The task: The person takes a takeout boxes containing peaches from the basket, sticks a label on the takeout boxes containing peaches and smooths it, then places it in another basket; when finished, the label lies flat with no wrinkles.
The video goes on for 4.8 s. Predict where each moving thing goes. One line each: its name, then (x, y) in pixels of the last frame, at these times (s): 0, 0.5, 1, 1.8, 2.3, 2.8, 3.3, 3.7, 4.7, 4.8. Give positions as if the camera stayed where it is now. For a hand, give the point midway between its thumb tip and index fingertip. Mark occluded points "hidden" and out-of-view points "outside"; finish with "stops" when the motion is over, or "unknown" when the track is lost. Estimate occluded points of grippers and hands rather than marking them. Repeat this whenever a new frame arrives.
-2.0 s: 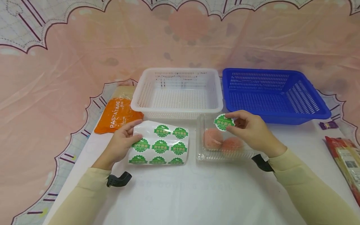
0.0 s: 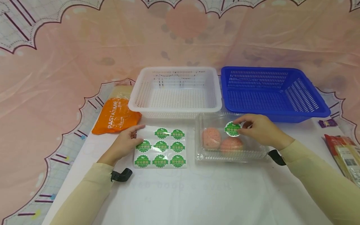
left hand: (141, 132) (142, 132) (143, 133) (143, 133) (143, 133) (143, 133) (140, 133) (143, 132) (151, 134) (151, 134)

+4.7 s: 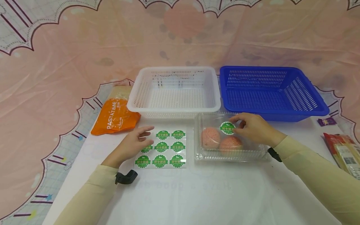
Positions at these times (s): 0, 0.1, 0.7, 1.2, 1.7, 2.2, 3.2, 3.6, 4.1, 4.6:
left hand: (150, 134) (150, 134) (152, 135) (160, 136) (170, 136) (178, 138) (181, 140) (187, 140) (192, 140) (194, 138)

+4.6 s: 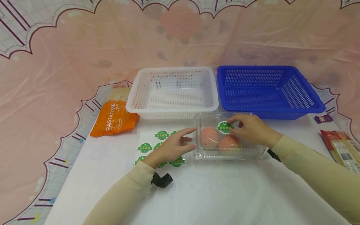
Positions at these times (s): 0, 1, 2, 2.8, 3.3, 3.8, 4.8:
round green label sticker: (226, 128) (226, 126) (226, 126) (226, 127) (227, 129) (230, 132) (245, 128)
clear takeout box of peaches: (228, 136) (228, 136) (228, 136) (228, 136) (229, 138) (232, 141) (248, 138)
left hand: (193, 137) (194, 136) (196, 133) (197, 133) (198, 136) (200, 141) (209, 139)
right hand: (224, 128) (245, 126) (252, 129) (251, 131) (250, 133) (256, 136) (277, 135)

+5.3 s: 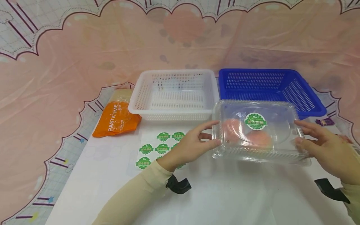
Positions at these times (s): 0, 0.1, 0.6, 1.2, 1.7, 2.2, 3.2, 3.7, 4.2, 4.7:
round green label sticker: (255, 121) (257, 119) (268, 108) (274, 96) (281, 88) (288, 82) (289, 74) (285, 75) (280, 75) (277, 80)
clear takeout box of peaches: (258, 131) (260, 129) (269, 118) (275, 106) (282, 98) (288, 93) (288, 85) (285, 86) (281, 85) (277, 89)
left hand: (217, 131) (218, 129) (228, 117) (234, 105) (227, 101) (227, 105) (229, 110) (230, 110) (230, 109) (231, 107)
right hand: (289, 128) (292, 127) (302, 116) (308, 103) (314, 96) (318, 89) (323, 81) (316, 82) (309, 79) (303, 84)

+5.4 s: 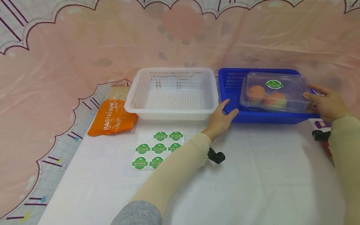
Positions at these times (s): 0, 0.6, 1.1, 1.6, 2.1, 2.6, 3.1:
round green label sticker: (274, 84) (265, 87) (262, 86) (259, 85) stops
clear takeout box of peaches: (274, 92) (267, 94) (264, 94) (261, 93) stops
right hand: (298, 88) (291, 88) (289, 88) (285, 90) (283, 92) stops

